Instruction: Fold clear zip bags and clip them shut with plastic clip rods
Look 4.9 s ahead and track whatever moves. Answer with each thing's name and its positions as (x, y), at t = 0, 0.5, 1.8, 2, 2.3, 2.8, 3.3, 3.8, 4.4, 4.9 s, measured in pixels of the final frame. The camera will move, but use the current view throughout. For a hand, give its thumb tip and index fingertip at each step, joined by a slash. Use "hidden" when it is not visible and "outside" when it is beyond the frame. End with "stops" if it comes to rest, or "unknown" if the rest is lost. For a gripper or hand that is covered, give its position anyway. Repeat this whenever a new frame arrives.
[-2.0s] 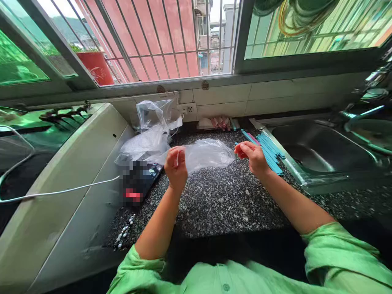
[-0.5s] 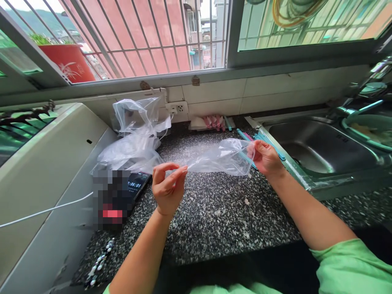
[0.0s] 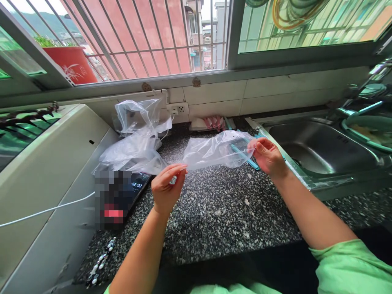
clear zip bag: (217, 151) (221, 174) (224, 195) (225, 197) (224, 196) (207, 187) (208, 186) (212, 180) (206, 178) (212, 182)
left hand: (184, 172)/(187, 169) (204, 207)/(207, 213) (196, 165)/(195, 167) (196, 163)/(194, 173) (193, 162)/(190, 173) (176, 151)/(173, 164) (177, 153)/(177, 164) (175, 151)/(176, 163) (167, 151)/(171, 162) (185, 157)/(184, 159)
right hand: (258, 141)/(254, 148) (238, 150)/(238, 164) (232, 164)/(230, 165) (231, 163)/(227, 161) (233, 160)/(231, 160) (246, 145)/(248, 148) (229, 160)/(233, 169) (234, 156)/(240, 163) (234, 167)/(241, 172) (237, 169)/(246, 173)

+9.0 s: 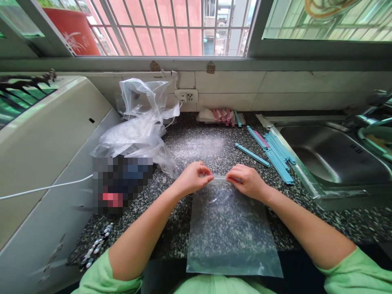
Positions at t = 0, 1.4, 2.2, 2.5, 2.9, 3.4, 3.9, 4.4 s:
clear zip bag: (230, 227) (221, 219) (213, 215) (211, 217) (214, 219) (215, 217) (220, 217) (223, 215)
left hand: (213, 178)/(213, 180) (209, 174)/(208, 177) stops
right hand: (227, 178)/(227, 181) (232, 173)/(233, 176) (232, 171)/(233, 174) (231, 172)/(233, 174) (234, 169)/(235, 173) stops

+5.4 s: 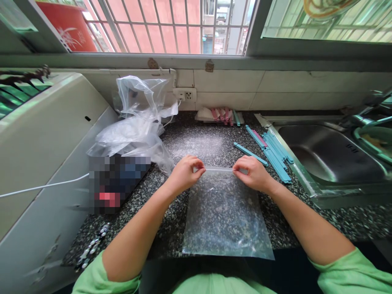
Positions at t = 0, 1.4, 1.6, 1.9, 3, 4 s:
clear zip bag: (225, 213) (225, 176) (222, 169) (224, 151) (227, 171) (222, 180)
left hand: (204, 170)/(203, 172) (205, 172)/(200, 174) (199, 159)/(194, 161) (205, 164)/(200, 164) (186, 158)/(189, 161) (203, 169)/(202, 172)
right hand: (234, 170)/(234, 173) (246, 152)/(247, 155) (247, 151)/(249, 153) (253, 145)/(255, 148) (250, 154)/(254, 153) (239, 160)/(241, 160)

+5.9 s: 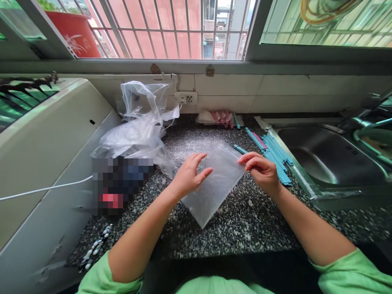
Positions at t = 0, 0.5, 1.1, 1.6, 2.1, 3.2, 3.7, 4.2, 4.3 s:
clear zip bag: (214, 183) (215, 190) (215, 211) (211, 214) (213, 213) (217, 220) (216, 223) (222, 208) (220, 204)
left hand: (212, 170)/(209, 159) (215, 179)/(210, 182) (222, 193)/(215, 195) (216, 169)/(212, 174) (214, 166)/(208, 173) (219, 174)/(213, 179) (221, 177)/(215, 181) (222, 177)/(215, 183) (219, 174)/(214, 179)
right hand: (249, 166)/(247, 173) (247, 165)/(247, 164) (232, 172)/(234, 176) (227, 175)/(227, 178) (230, 173)/(233, 178) (228, 176)/(230, 180) (224, 178)/(227, 183) (230, 168)/(232, 171) (232, 165)/(232, 167)

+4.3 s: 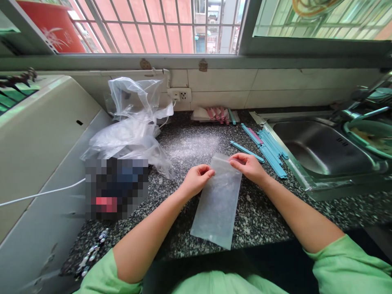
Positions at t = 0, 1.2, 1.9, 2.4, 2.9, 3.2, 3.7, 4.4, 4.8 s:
clear zip bag: (218, 201) (203, 195) (204, 197) (204, 199) (205, 198) (205, 194) (204, 195) (205, 200) (207, 196)
blue plastic clip rod: (247, 151) (245, 150) (219, 162) stops
left hand: (216, 171)/(212, 176) (204, 164)/(203, 164) (207, 165)/(208, 165) (206, 167)/(205, 168) (200, 155)/(205, 165) (196, 152)/(202, 164) (196, 152)/(202, 166) stops
right hand: (229, 161)/(229, 163) (250, 154)/(251, 155) (230, 167)/(230, 166) (228, 168)/(227, 167) (228, 166)/(227, 163) (230, 166)/(230, 165) (230, 166)/(229, 164) (228, 167)/(228, 169) (229, 166)/(226, 165)

